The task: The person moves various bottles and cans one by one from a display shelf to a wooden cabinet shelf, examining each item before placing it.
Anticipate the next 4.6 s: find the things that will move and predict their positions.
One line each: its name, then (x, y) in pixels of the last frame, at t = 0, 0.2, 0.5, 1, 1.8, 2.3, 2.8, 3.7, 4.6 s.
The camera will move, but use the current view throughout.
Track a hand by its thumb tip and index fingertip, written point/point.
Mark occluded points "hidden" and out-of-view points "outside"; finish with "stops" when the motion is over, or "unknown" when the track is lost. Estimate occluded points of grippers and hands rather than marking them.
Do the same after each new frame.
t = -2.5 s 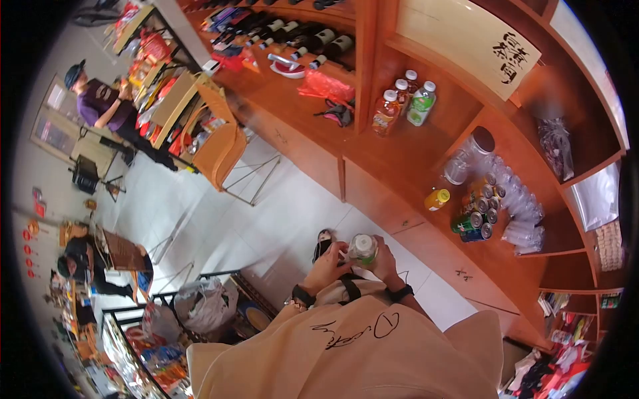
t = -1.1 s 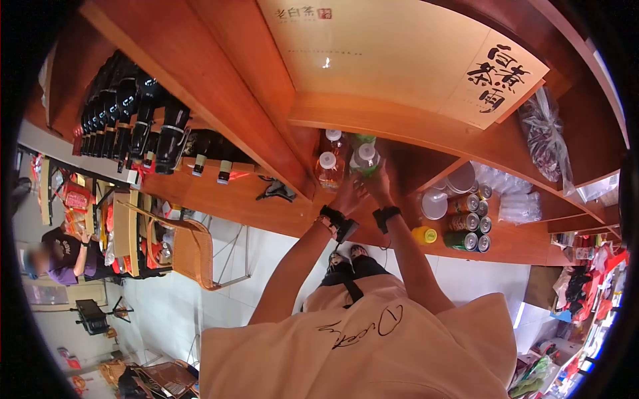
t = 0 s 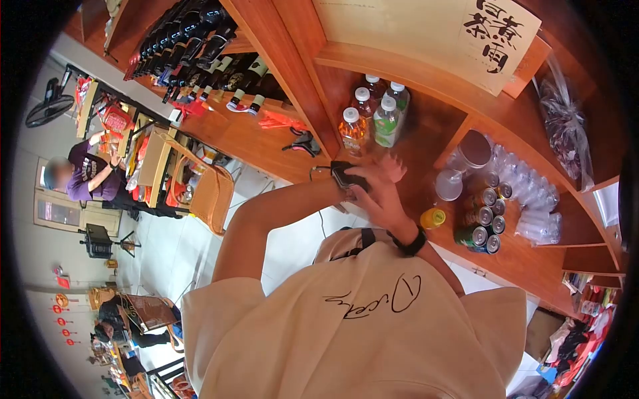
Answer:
right hand: (354, 190)/(352, 171) (361, 190)/(357, 172) (363, 192)/(358, 173) (357, 198)/(349, 182) (275, 296)/(259, 292) (263, 357)/(256, 353) outside outside/(244, 397) outside

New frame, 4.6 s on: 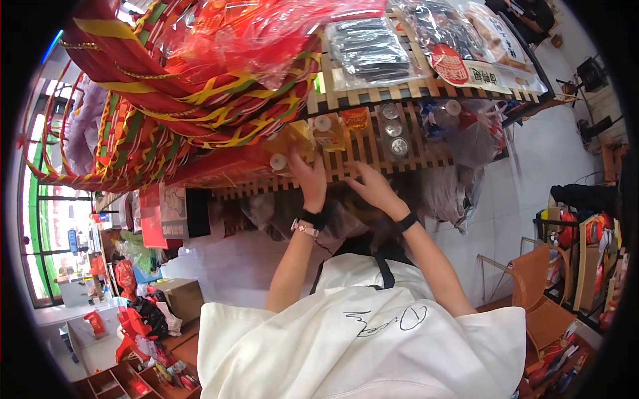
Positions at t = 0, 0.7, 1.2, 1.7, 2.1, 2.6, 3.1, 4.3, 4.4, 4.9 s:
slim pale yellow drink bottle: (284, 164) (307, 176) (328, 156) (333, 151) stops
square yellow tea bottle with white cap: (287, 146) (287, 146) (287, 146) (295, 152) (278, 156) (302, 211) (390, 293) (395, 398) outside outside
left hand: (316, 153)/(298, 141) (310, 173)/(299, 163) (330, 155)/(323, 142) (297, 167)/(291, 154) (276, 178)/(267, 165) (308, 219)/(305, 192) (384, 303)/(405, 293) outside outside outside
right hand: (349, 180)/(350, 164) (313, 184)/(316, 163) (336, 163)/(344, 146) (300, 162)/(304, 140) (275, 156)/(270, 132) (310, 217)/(314, 193) (387, 309)/(407, 303) outside outside outside

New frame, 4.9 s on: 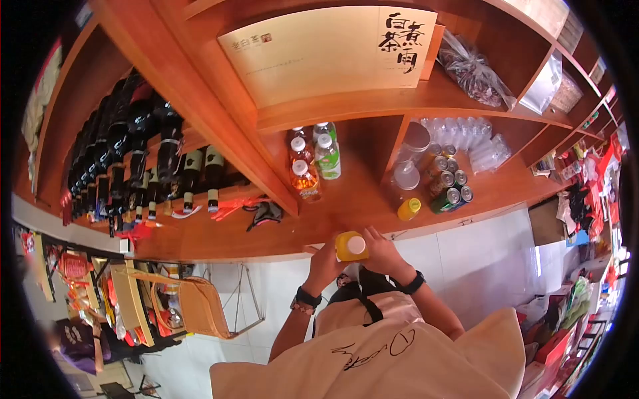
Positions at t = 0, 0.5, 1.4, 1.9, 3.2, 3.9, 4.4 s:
square yellow tea bottle with white cap: (351, 246) (360, 192) (364, 143) (357, 144) (351, 142) hidden hidden
left hand: (354, 259)/(342, 234) (362, 216)/(356, 206) (345, 149)/(360, 148) (340, 139)/(347, 143) (391, 374)/(389, 373) (423, 373)/(423, 369) outside
right hand: (362, 255)/(358, 230) (363, 208)/(369, 179) (360, 182)/(367, 160) (370, 197)/(378, 177) (368, 247)/(357, 217) (341, 325)/(339, 321) outside

